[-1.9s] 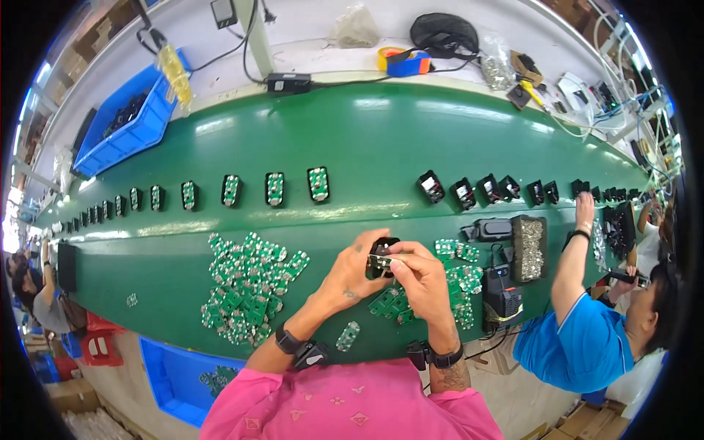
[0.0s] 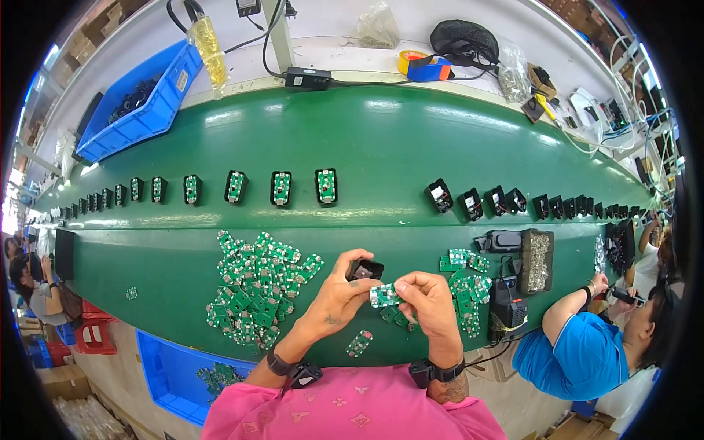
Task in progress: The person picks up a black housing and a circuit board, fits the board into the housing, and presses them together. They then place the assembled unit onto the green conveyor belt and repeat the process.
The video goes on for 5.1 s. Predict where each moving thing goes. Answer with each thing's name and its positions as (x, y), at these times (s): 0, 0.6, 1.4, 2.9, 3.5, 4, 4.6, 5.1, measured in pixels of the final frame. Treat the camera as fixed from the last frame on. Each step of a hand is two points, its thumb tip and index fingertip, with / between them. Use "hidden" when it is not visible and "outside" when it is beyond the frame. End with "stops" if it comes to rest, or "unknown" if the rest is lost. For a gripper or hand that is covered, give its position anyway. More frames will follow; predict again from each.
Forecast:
black plastic housing: (366, 271) (378, 270) (380, 263) (385, 271) (400, 265) (396, 267) (395, 273) (374, 191)
green circuit board: (385, 295) (376, 280) (379, 276) (389, 285) (398, 287) (396, 273) (395, 272) (374, 191)
left hand: (369, 296)/(381, 285) (377, 294)/(373, 250) (372, 282)/(377, 253) (370, 292)/(374, 256) (373, 280)/(389, 256) (375, 279)/(383, 256) (378, 269)/(378, 255) (361, 268)/(354, 247)
right hand: (397, 283)/(393, 288) (387, 279)/(391, 277) (385, 287)/(386, 285) (388, 285)/(387, 284) (389, 285)/(393, 297) (390, 273)/(395, 281) (390, 269)/(388, 251) (374, 182)/(384, 169)

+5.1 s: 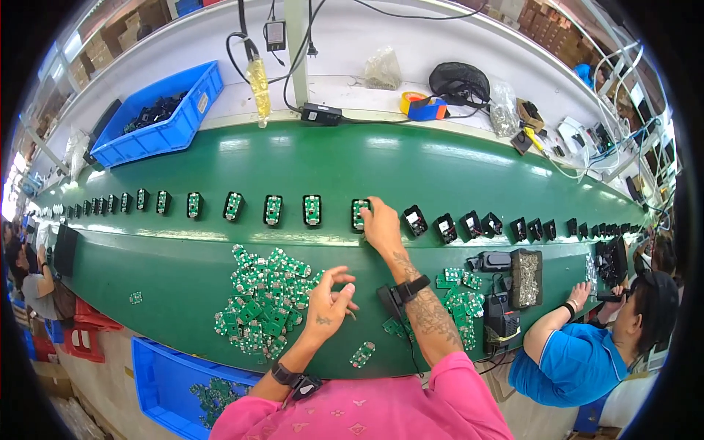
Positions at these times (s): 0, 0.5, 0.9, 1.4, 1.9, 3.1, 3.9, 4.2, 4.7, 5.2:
black plastic housing: (361, 214) (341, 210) stops
green circuit board: (361, 214) (341, 209) stops
black plastic housing: (415, 220) (389, 239) (363, 303) (345, 298) (374, 330) (372, 297) (369, 290) (362, 287) (356, 283) (362, 282)
green circuit board: (362, 354) (362, 354) (362, 354) (368, 360) (386, 308) (365, 306) (371, 300) (366, 300) (357, 290) (357, 297)
left hand: (349, 287)/(343, 269) (363, 301)/(347, 266) (365, 324)/(373, 298) (351, 304)/(350, 306) (381, 325)/(380, 336) (370, 316)/(376, 288) (369, 312)/(376, 286) (365, 311)/(373, 284) (355, 303)/(356, 275) (357, 304)/(361, 273)
right hand: (363, 211)/(373, 200) (385, 258)/(401, 248) (382, 307)/(383, 304) (364, 383)/(358, 369) (397, 318)/(399, 310) (383, 315)/(377, 306) (381, 313)/(382, 313) (376, 313)/(378, 311) (369, 296)/(373, 295) (360, 303)/(365, 301)

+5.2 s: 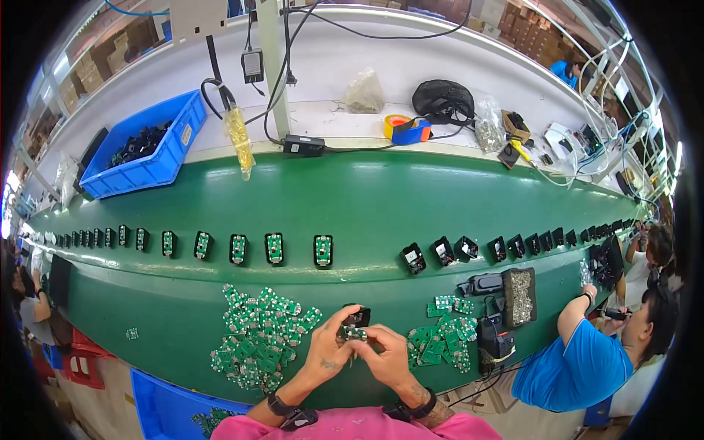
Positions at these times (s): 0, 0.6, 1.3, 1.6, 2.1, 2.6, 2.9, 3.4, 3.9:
black plastic housing: (356, 319) (363, 312) (358, 320) (362, 320) (345, 276) (341, 251) stops
green circuit board: (352, 333) (359, 332) (358, 318) (361, 317) (345, 275) (342, 250) stops
black plastic housing: (412, 258) (412, 258) (412, 258) (412, 258) (412, 258) (412, 258) (394, 279) (391, 326) (372, 326)
left hand: (353, 337)/(355, 307) (355, 328)/(363, 306) (354, 321)/(355, 306) (357, 322)/(356, 307) (334, 298)/(320, 276) (341, 324)/(337, 307) (356, 329)/(347, 301) (369, 341)/(370, 325) (374, 341)/(370, 340)
right hand: (356, 337)/(360, 335) (366, 334)/(370, 345) (363, 322)/(366, 308) (366, 319)/(367, 299) (350, 265)/(354, 250) (381, 265)/(403, 260) (371, 288)/(388, 278) (455, 318)/(468, 299) (445, 317)/(454, 305)

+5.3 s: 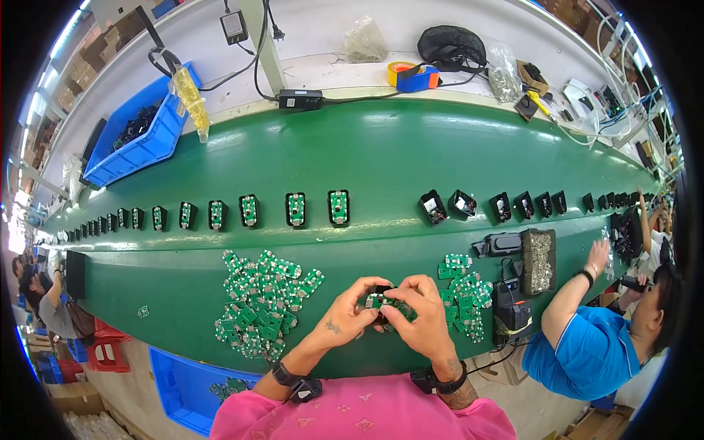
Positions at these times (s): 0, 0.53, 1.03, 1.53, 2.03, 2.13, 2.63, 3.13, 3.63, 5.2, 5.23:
black plastic housing: (380, 302) (376, 306) (370, 303) (375, 293) (361, 286) (361, 288) (359, 296) (349, 295) (354, 283) (358, 280) (359, 280)
green circuit board: (381, 300) (375, 300) (371, 296) (370, 297) (373, 296) (373, 297) (370, 304) (358, 297) (357, 295) (364, 292) (364, 292)
left hand: (377, 311)/(384, 280) (380, 310)/(389, 285) (375, 304)/(381, 278) (375, 305)/(382, 277) (373, 303)/(374, 268) (373, 305)/(377, 271) (371, 311)/(378, 278) (360, 305)/(359, 272) (364, 302)/(363, 268) (356, 295)/(370, 270) (354, 295)/(369, 269)
right hand: (384, 310)/(387, 293) (382, 301)/(386, 296) (385, 301)/(386, 287) (381, 304)/(381, 300) (386, 304)/(388, 300) (386, 306)/(388, 303) (383, 310)/(385, 308) (379, 297)/(381, 292) (374, 298)/(375, 300) (378, 296)/(386, 300) (378, 295)/(385, 299)

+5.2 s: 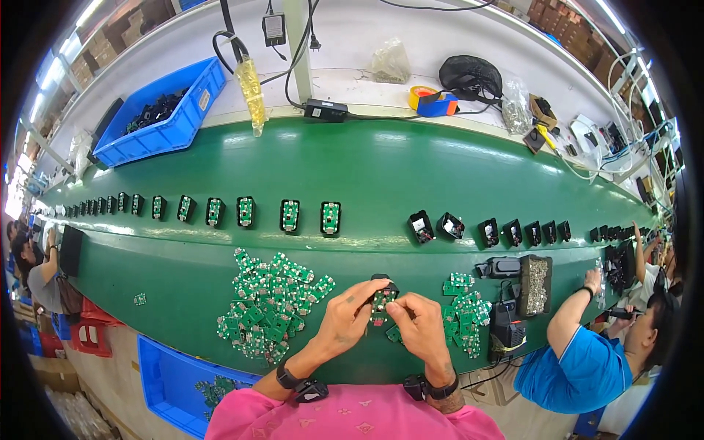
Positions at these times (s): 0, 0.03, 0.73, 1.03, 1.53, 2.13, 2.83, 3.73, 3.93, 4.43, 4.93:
black plastic housing: (383, 288) (384, 288) (378, 295) (374, 297) (356, 301) (324, 339) (357, 226) (338, 224) stops
green circuit board: (382, 301) (383, 301) (378, 294) (374, 301) hidden hidden (350, 227) (338, 223) stops
black plastic housing: (421, 227) (421, 227) (421, 227) (421, 227) (421, 227) (421, 227) (421, 227) (365, 324) (371, 324) (352, 326) (357, 343)
green circuit board: (461, 279) (461, 279) (461, 279) (461, 279) (461, 279) (461, 279) (461, 279) (461, 279) (461, 279) (467, 284) (376, 318)
left hand: (368, 304)/(385, 282) (366, 304)/(384, 281) (371, 298)/(374, 282) (369, 302)/(374, 287) (353, 291)/(364, 293) (349, 333)/(346, 308) (352, 337)/(355, 324) (365, 328)/(366, 306) (364, 331)/(367, 324) (372, 337)/(376, 326) (379, 337)/(379, 347)
right hand: (390, 307)/(396, 311) (390, 306)/(395, 310) (380, 302)/(386, 274) (377, 303)/(380, 279) (372, 305)/(372, 283) (366, 331)/(360, 306) (367, 223)/(370, 208) (380, 321)/(393, 304) (447, 286)/(465, 277) (470, 290)/(473, 285) (390, 326)/(388, 317)

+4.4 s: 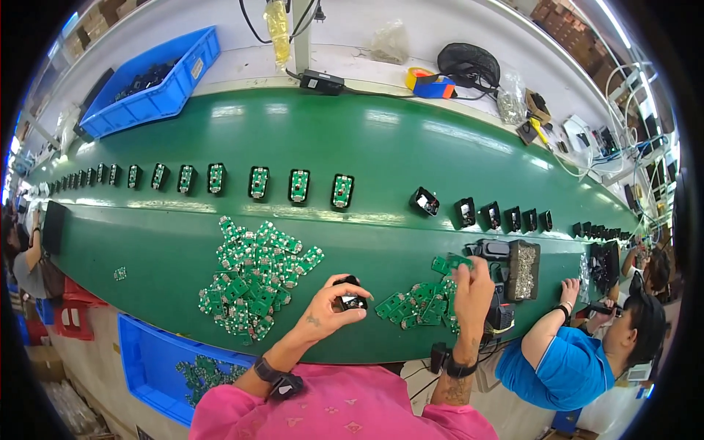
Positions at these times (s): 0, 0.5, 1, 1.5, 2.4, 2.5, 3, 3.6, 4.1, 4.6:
black plastic housing: (350, 295) (361, 310) (358, 308) (355, 297) (365, 296) (364, 293) (365, 301) (365, 302) (363, 296) (363, 296)
green circuit board: (459, 262) (368, 291) (368, 294) (359, 307) (365, 303) (367, 302) (370, 308) (370, 311) (368, 307) (374, 303)
left hand: (362, 311)/(366, 300) (370, 311)/(370, 322) (365, 306)/(367, 317) (370, 321)/(363, 286) (364, 312)/(373, 284) (364, 311)/(372, 282) (361, 319)/(375, 287) (361, 319)/(379, 289) (364, 319)/(369, 284) (363, 316)/(367, 279)
right hand: (462, 268)/(464, 263) (382, 299)/(380, 290) (382, 303)/(379, 295) (375, 317)/(370, 304) (368, 307)/(363, 302) (370, 307)/(367, 306) (378, 317)/(379, 316) (377, 315)/(381, 315) (381, 303)/(383, 300) (383, 303)/(379, 312)

